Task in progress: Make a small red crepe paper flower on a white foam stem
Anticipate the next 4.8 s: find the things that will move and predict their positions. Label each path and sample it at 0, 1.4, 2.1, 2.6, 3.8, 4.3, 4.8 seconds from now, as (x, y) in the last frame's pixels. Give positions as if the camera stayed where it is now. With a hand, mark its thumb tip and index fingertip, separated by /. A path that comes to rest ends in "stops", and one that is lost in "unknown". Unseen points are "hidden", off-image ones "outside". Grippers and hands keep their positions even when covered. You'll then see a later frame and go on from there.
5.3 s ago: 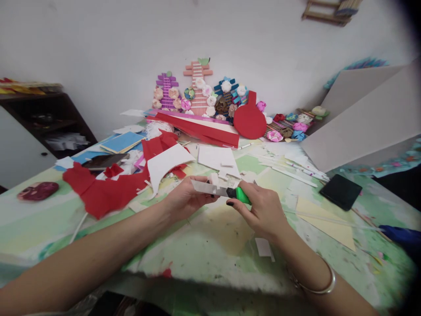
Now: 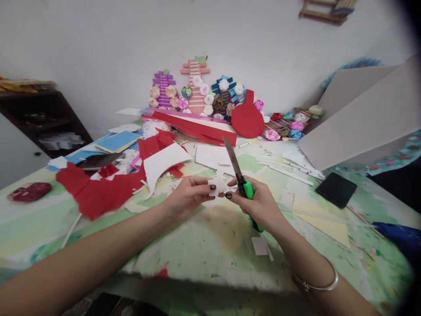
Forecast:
green utility knife: (243, 184) (264, 301) (253, 304) (261, 301) (298, 307) (304, 309) (300, 315)
small white foam piece: (219, 186) (229, 228) (227, 222) (216, 200) (207, 197) stops
large red crepe paper sheet: (100, 193) (100, 193) (100, 193) (100, 193) (99, 193) (87, 185) (81, 186)
left hand: (217, 188)/(222, 185) (229, 232)/(233, 232) (226, 237)/(229, 232) (225, 214)/(222, 210) (73, 205)/(79, 199) (133, 185)/(135, 184) (163, 171)/(165, 167)
right hand: (227, 192)/(229, 187) outside/(259, 259) outside/(249, 255) outside/(259, 258) outside/(292, 270) outside/(296, 274) outside/(292, 274)

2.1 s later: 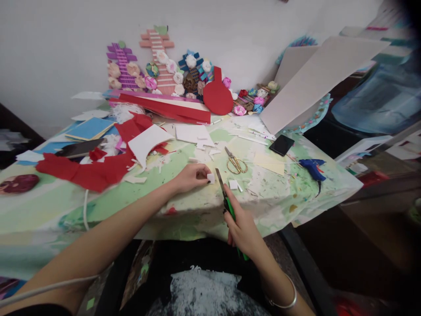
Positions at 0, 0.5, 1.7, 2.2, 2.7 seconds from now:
green utility knife: (229, 207) (233, 205) (252, 204) stops
small white foam piece: (210, 177) (200, 164) (193, 163) stops
large red crepe paper sheet: (91, 174) (91, 174) (95, 174) (84, 167) (79, 168)
left hand: (210, 181)/(211, 179) (207, 167)/(205, 167) (82, 181)/(81, 179) (128, 161)/(129, 162) (151, 149)/(151, 146)
right hand: (227, 213)/(225, 187) (230, 213)/(231, 188) (247, 208)/(251, 191) (250, 209)/(254, 193) (249, 211)/(251, 193)

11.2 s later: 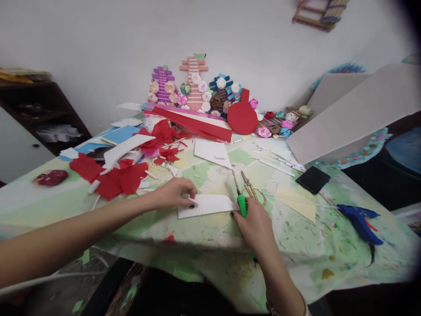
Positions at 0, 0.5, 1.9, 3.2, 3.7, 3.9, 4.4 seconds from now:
green utility knife: (241, 204) (259, 195) (269, 211) stops
small white foam piece: (193, 201) (197, 188) (192, 188) hidden (189, 177) (198, 177) (202, 176)
tapered white foam strip: (209, 205) (211, 191) (224, 196) (223, 193) (226, 185) stops
left hand: (195, 204)/(191, 202) (200, 191)/(195, 189) (203, 195)/(192, 195) (155, 177)/(160, 171) (195, 179)/(192, 177) (203, 176)/(196, 177) (211, 176)/(204, 178)
right hand: (239, 211)/(241, 206) (253, 198)/(255, 189) (251, 201)/(264, 199) stops

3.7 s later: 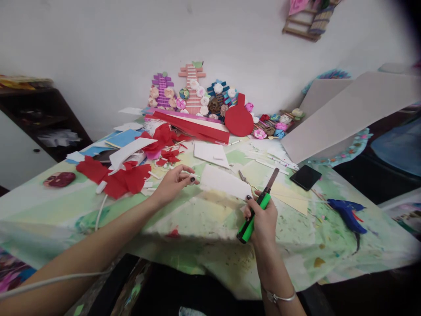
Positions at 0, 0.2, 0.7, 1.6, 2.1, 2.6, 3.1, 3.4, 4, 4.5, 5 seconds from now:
green utility knife: (262, 202) (263, 203) (264, 202) (264, 211) (216, 235) (211, 231) (209, 231) (209, 230) (208, 233) stops
small white foam piece: (191, 176) (199, 175) (203, 174) (200, 196) (195, 206) (195, 209) stops
tapered white foam strip: (225, 183) (227, 182) (227, 181) (222, 194) (217, 202) (217, 205) stops
left hand: (196, 177)/(194, 176) (204, 174)/(197, 175) (211, 173)/(204, 177) (199, 199)/(197, 198) (191, 211)/(192, 213) (191, 214)/(193, 215) (191, 215)/(193, 218) stops
right hand: (248, 195)/(256, 194) (249, 195)/(258, 193) (249, 196)/(259, 193) (249, 208)/(253, 197) (213, 246)/(212, 228) (210, 241)/(210, 227) (208, 242)/(207, 228) (207, 242)/(206, 232) (207, 245)/(204, 242) (208, 247)/(205, 245) (208, 248)/(205, 247)

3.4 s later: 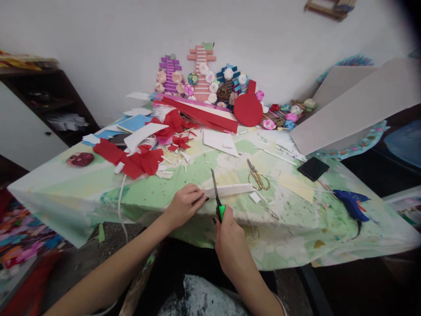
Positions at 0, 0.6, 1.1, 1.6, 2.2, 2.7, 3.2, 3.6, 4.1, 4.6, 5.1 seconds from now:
green utility knife: (220, 211) (220, 213) (220, 213) (219, 215) (222, 211) (220, 211) (219, 216) (219, 220) (219, 226) (217, 216) (217, 222)
right hand: (219, 220)/(218, 212) (219, 223)/(216, 221) (220, 225)/(217, 223) (220, 226)/(217, 225) (220, 221)/(219, 219) (219, 221)/(218, 222) (219, 227)/(219, 225) (221, 232)/(221, 228) (221, 240)/(218, 237) (219, 229)/(218, 226) (222, 239)/(219, 233)

